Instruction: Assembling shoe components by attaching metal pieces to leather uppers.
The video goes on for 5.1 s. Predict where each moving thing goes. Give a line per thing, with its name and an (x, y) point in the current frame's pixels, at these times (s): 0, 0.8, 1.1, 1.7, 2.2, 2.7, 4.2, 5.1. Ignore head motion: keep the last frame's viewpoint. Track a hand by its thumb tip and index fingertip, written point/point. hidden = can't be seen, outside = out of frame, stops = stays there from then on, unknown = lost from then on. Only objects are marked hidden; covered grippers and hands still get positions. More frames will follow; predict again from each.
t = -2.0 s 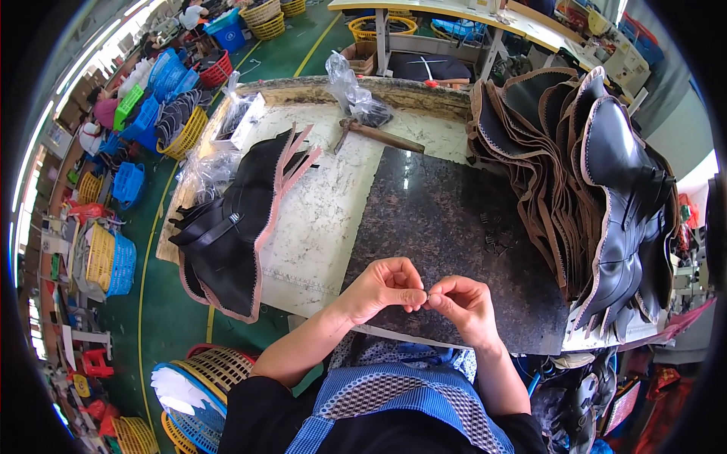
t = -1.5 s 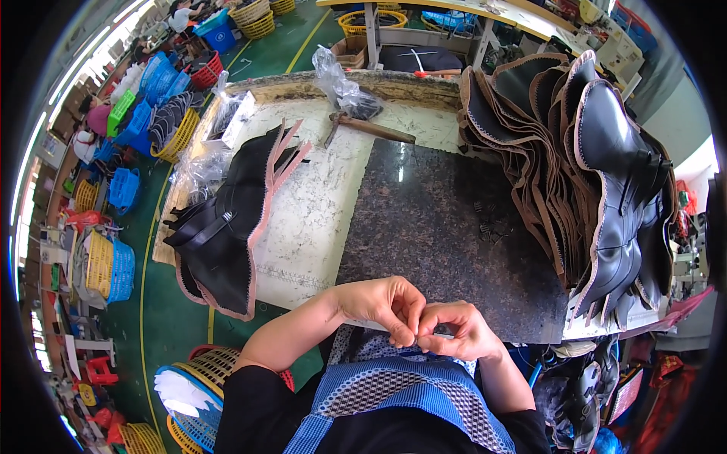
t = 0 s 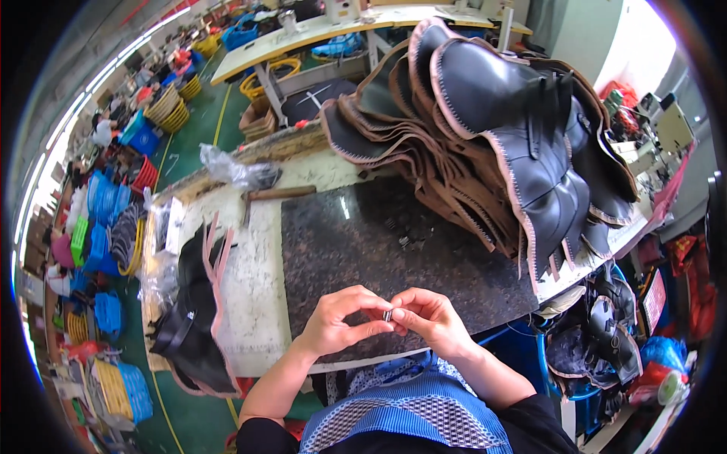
black leather shoe upper: (528, 142) (537, 157) (536, 162) (372, 270) (354, 292) (355, 280) (343, 297) (350, 310)
small metal buckle: (387, 316) (515, 309) (512, 332) (408, 285) (368, 306) (367, 303) (355, 324) (349, 332)
left hand: (388, 329)/(387, 309) (535, 138)/(563, 137) (516, 125)/(519, 124) (364, 268)/(355, 244) (354, 305)/(341, 284) (366, 308)/(331, 305) (360, 331)/(346, 318) (352, 332)/(344, 301)
right hand: (398, 315)/(389, 310) (518, 306)/(510, 303) (506, 333)/(497, 329) (415, 279)/(417, 271) (388, 292)/(383, 285) (375, 296)/(381, 290) (364, 317)/(378, 262) (358, 324)/(350, 290)

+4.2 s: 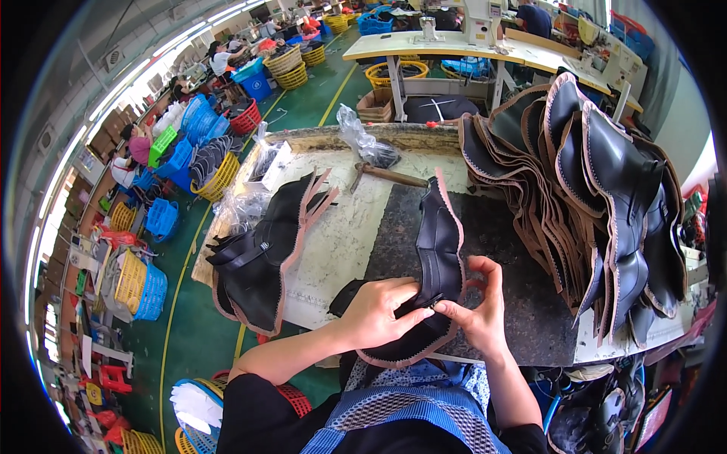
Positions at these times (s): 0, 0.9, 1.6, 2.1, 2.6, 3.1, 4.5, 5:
black leather shoe upper: (434, 278) (434, 291) (454, 284) (443, 293) (409, 280) (259, 245) (275, 236) (275, 236)
small metal buckle: (435, 304) (430, 310) (433, 306) (431, 314) (377, 301) (255, 232) (262, 233) (262, 233)
left hand: (431, 315)/(424, 299) (424, 313)/(428, 284) (426, 310)/(416, 300) (428, 318)/(427, 301) (369, 307)/(373, 280) (248, 234)/(242, 208) (445, 313)/(456, 292) (446, 314)/(453, 301)
right hand: (437, 305)/(468, 264) (433, 308)/(434, 278) (435, 310)/(447, 290) (436, 313)/(442, 290) (422, 329)/(415, 303) (498, 259)/(502, 248) (455, 304)/(455, 307) (457, 303)/(458, 309)

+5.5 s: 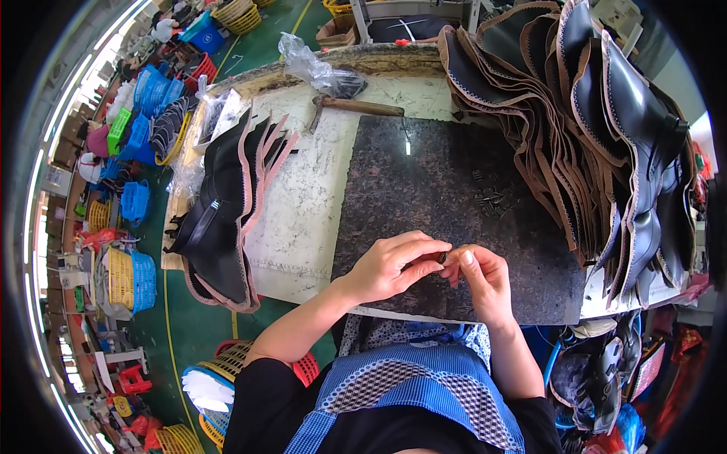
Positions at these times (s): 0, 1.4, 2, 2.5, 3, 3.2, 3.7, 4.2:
black leather shoe upper: (644, 148) (644, 148) (644, 148) (644, 148) (636, 163) (582, 103) (435, 252) (416, 252)
small metal buckle: (442, 258) (493, 274) (569, 302) (599, 315) (545, 346) (529, 340) (464, 256) (448, 247)
left hand: (437, 269)/(448, 246) (468, 264)/(488, 240) (560, 306)/(585, 288) (642, 237)/(659, 240) (630, 125)/(633, 126) (563, 107)/(552, 74) (448, 263)/(428, 234) (431, 270)/(401, 242)
right hand: (462, 254)/(446, 263) (503, 275)/(497, 263) (569, 300)/(566, 291) (600, 321)/(598, 309) (549, 349)/(550, 340) (533, 344)/(537, 334) (473, 263)/(478, 256) (454, 253)/(455, 243)

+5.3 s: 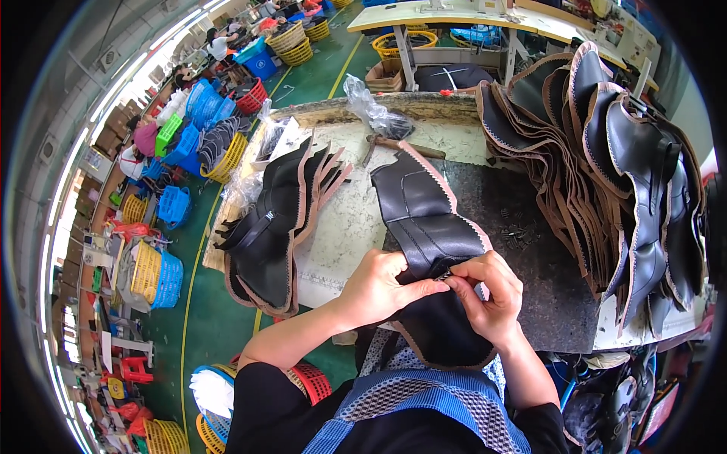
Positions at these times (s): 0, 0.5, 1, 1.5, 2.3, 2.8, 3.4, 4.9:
black leather shoe upper: (434, 252) (433, 261) (438, 257) (465, 251) (477, 256) (480, 258) (413, 286) (283, 225)
small metal buckle: (444, 276) (452, 284) (456, 287) (450, 287) (453, 291) (456, 290) (430, 286) (269, 228)
left hand: (443, 289)/(434, 271) (449, 294)/(439, 278) (452, 297)/(440, 287) (444, 294)/(444, 275) (451, 297)/(449, 266) (454, 296)/(453, 278) (433, 293)/(423, 272) (466, 271)/(468, 269)
right hand: (451, 279)/(460, 272) (452, 286)/(462, 278) (455, 296)/(467, 279) (453, 294)/(456, 276) (460, 294)/(465, 268) (464, 291)/(470, 269) (463, 300)/(473, 256) (476, 273)/(475, 265)

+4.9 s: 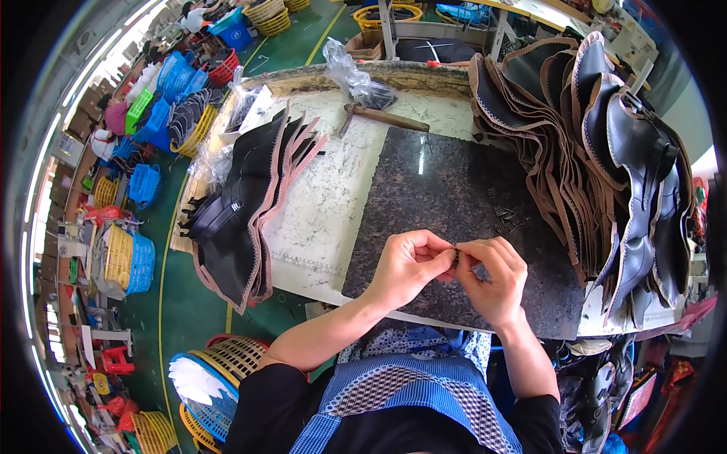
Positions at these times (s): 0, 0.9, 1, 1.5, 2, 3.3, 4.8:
black leather shoe upper: (640, 187) (640, 187) (640, 187) (640, 187) (623, 206) (499, 239) (475, 228)
small metal buckle: (456, 257) (496, 286) (519, 294) (608, 320) (574, 354) (531, 272) (490, 268)
left hand: (453, 254)/(455, 251) (475, 301)/(495, 276) (486, 305)/(508, 282) (595, 300)/(603, 288) (638, 169)/(638, 166) (492, 266)/(461, 245) (464, 272)/(444, 255)
right hand: (464, 256)/(464, 248) (490, 285)/(478, 286) (506, 290)/(491, 292) (583, 317)/(573, 313) (552, 343)/(547, 339) (515, 258)/(519, 252) (475, 264)/(485, 252)

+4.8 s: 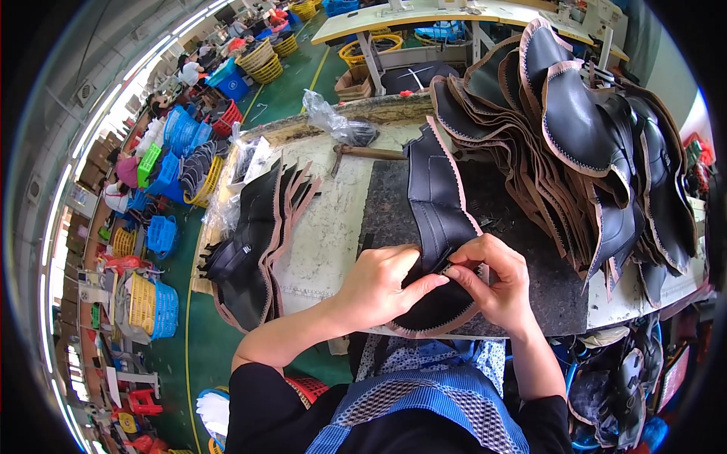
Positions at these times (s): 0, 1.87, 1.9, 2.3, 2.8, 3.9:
black leather shoe upper: (441, 238) (459, 234) (460, 235) (456, 245) (253, 226) (249, 244)
small metal buckle: (445, 269) (423, 270) (424, 270) (426, 286) (242, 224) (247, 240)
left hand: (442, 280)/(422, 268) (425, 279)/(417, 261) (426, 281)/(418, 262) (433, 295)/(438, 269) (238, 238)/(240, 229) (434, 258)/(440, 252)
right hand: (452, 271)/(459, 259) (436, 271)/(445, 250) (435, 273)/(445, 250) (444, 287)/(459, 246) (443, 318)/(439, 303) (445, 260)/(445, 249)

